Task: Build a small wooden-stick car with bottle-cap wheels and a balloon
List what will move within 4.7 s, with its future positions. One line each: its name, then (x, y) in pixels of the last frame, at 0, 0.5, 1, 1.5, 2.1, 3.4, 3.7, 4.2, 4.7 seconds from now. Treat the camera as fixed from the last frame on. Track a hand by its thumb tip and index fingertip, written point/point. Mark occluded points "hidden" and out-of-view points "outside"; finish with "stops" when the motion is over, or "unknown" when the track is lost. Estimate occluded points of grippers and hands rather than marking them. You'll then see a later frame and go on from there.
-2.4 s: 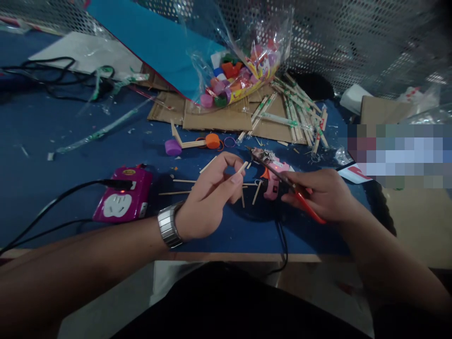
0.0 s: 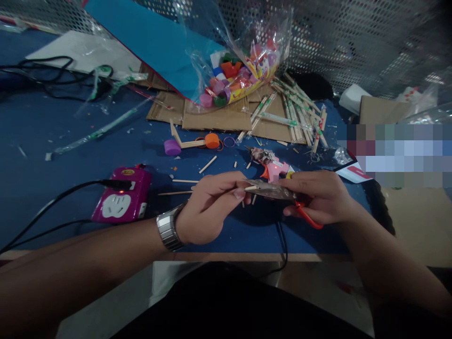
red and yellow handled scissors: (288, 195) (289, 191) (288, 189) (289, 188) (287, 184) (287, 184) (285, 185) (286, 188) (284, 197)
short wooden stick: (249, 189) (249, 182) (249, 180) (251, 176) (249, 174) (245, 174) (246, 174) (246, 180) (246, 189)
left hand: (248, 188)/(245, 208) (246, 185)/(262, 185) (248, 183)/(260, 183) (251, 178)/(255, 184) (252, 176)/(254, 189) (243, 176)/(257, 187) (242, 178)/(259, 186) (244, 179)/(255, 195) (242, 188)/(235, 211)
right hand: (283, 213)/(272, 186) (282, 209)/(273, 179) (281, 205)/(272, 179) (280, 197)/(277, 177) (280, 193)/(276, 174) (279, 195)/(273, 174) (278, 197)/(270, 175) (280, 202)/(271, 175) (282, 213)/(269, 187)

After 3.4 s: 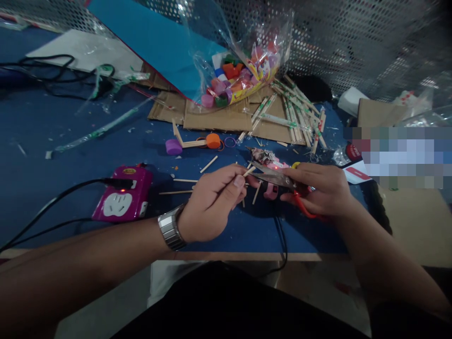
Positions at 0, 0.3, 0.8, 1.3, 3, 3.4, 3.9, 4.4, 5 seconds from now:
red and yellow handled scissors: (288, 184) (286, 184) (287, 187) (286, 195) (294, 199) (301, 153) (301, 151) (299, 155) (299, 155)
short wooden stick: (247, 173) (248, 174) (248, 180) (248, 189) (247, 197) (260, 200) (268, 240) (254, 232) (249, 265)
left hand: (245, 176)/(258, 187) (244, 178)/(261, 186) (245, 179)/(256, 194) (244, 187)/(237, 210) (245, 193)/(233, 216) (255, 201)/(254, 215) (268, 246)/(247, 248) (258, 237)/(237, 239) (269, 294)/(234, 261)
right hand: (280, 195)/(274, 174) (279, 197)/(271, 175) (281, 201)/(272, 175) (283, 213)/(270, 187) (289, 219)/(269, 191) (292, 161)/(299, 141) (308, 155)/(307, 142) (277, 174)/(274, 170) (244, 199)/(239, 190)

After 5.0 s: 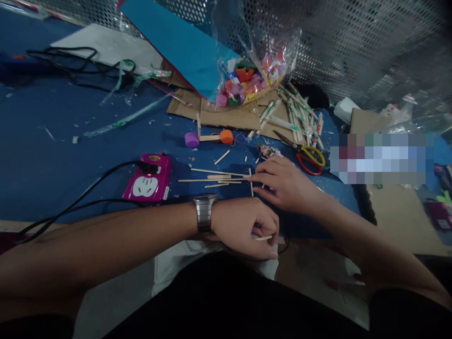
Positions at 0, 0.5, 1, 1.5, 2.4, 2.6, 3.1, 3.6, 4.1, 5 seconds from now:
short wooden stick: (263, 238) (261, 239) (262, 241) (262, 243) (260, 258) (259, 258) (259, 254) (265, 194) (256, 166) (264, 183)
bunch of short wooden sticks: (221, 182) (221, 182) (221, 182) (220, 181) (212, 187) (211, 188) (225, 176) (287, 165) (284, 171) hidden
left hand: (280, 260)/(250, 235) (281, 263)/(249, 234) (279, 266)/(249, 235) (279, 279)/(250, 237) (271, 304)/(249, 252) (271, 306)/(248, 252) (275, 299)/(249, 248) (298, 211)/(253, 200) (278, 169)/(244, 179) (292, 187)/(251, 190)
right hand: (253, 188)/(248, 181) (241, 188)/(239, 186) (235, 183)/(238, 183) (237, 183)/(238, 181) (215, 193)/(221, 187) (217, 192)/(221, 186) (231, 180)/(232, 179) (281, 168)/(283, 169) (279, 176)/(279, 176) (269, 186)/(266, 184)

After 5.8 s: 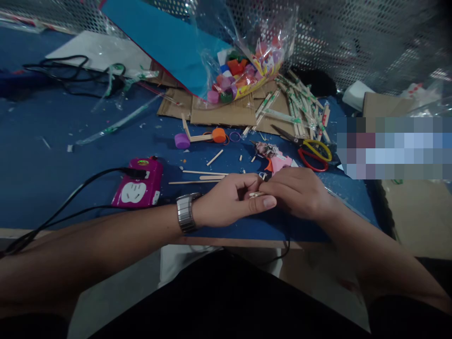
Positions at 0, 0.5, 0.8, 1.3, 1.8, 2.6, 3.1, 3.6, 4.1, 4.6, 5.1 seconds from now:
short wooden stick: (254, 195) (256, 187) (264, 192) (270, 192) (266, 185) (264, 174) (267, 180) (268, 179) (269, 182) stops
bunch of short wooden sticks: (260, 193) (265, 192) (268, 191) (272, 192) (269, 186) (268, 174) (271, 180) (271, 180) (272, 183) stops
left hand: (286, 203)/(246, 199) (279, 190)/(254, 201) (271, 180)/(257, 203) (277, 188)/(259, 203) (279, 196)/(256, 191) (275, 201)/(256, 174) (280, 206)/(259, 182) (278, 208)/(260, 184) (279, 212)/(263, 186) (277, 215)/(265, 185) (276, 209)/(264, 182)
right hand: (267, 195)/(259, 192) (269, 191)/(263, 190) (269, 192)/(265, 190) (272, 191)/(266, 188) (267, 188)/(263, 183) (273, 175)/(273, 172) (265, 190)/(284, 177) (261, 187)/(286, 187) (261, 192)/(287, 186) (263, 186)/(288, 187) (263, 193)/(289, 188)

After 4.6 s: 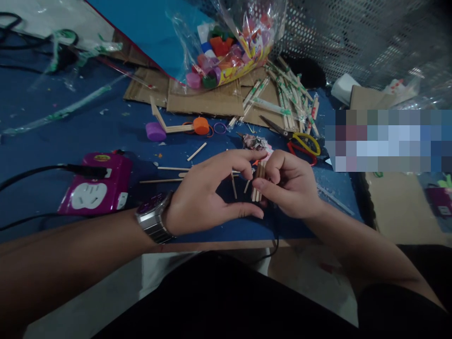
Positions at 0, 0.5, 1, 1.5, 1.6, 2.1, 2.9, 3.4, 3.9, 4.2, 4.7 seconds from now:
right hand: (250, 185)/(277, 185) (249, 193)/(278, 186) (247, 194)/(277, 187) (253, 199)/(278, 186) (261, 188)/(277, 178) (256, 184)/(278, 178) (251, 188)/(284, 188) (255, 177)/(270, 175) (265, 178)/(281, 167) (251, 204)/(280, 179) (252, 203)/(283, 185)

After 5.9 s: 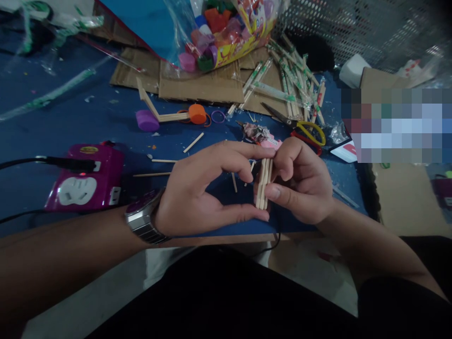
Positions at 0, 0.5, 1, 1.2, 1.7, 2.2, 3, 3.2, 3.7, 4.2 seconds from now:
short wooden stick: (261, 183) (262, 185) (260, 182) (259, 181) (258, 177) (258, 176) (256, 177) (256, 177) (257, 175) (254, 171)
bunch of short wooden sticks: (266, 184) (266, 185) (264, 183) (263, 182) (262, 178) (262, 177) (260, 178) (260, 178) (261, 176) (257, 172)
left hand: (270, 224)/(258, 188) (271, 223)/(256, 188) (271, 222)/(255, 187) (269, 218)/(255, 185) (269, 209)/(258, 184) (266, 206)/(258, 171) (265, 197)/(260, 174) (266, 200)/(261, 172) (262, 196)/(263, 170) (264, 193)/(260, 159)
right hand: (259, 206)/(289, 183) (261, 195)/(289, 181) (260, 203)/(286, 177) (258, 203)/(284, 174) (250, 204)/(281, 178) (249, 200)/(283, 177) (252, 196)/(284, 178) (251, 193)/(284, 177) (251, 191)/(282, 176) (252, 180)/(278, 163)

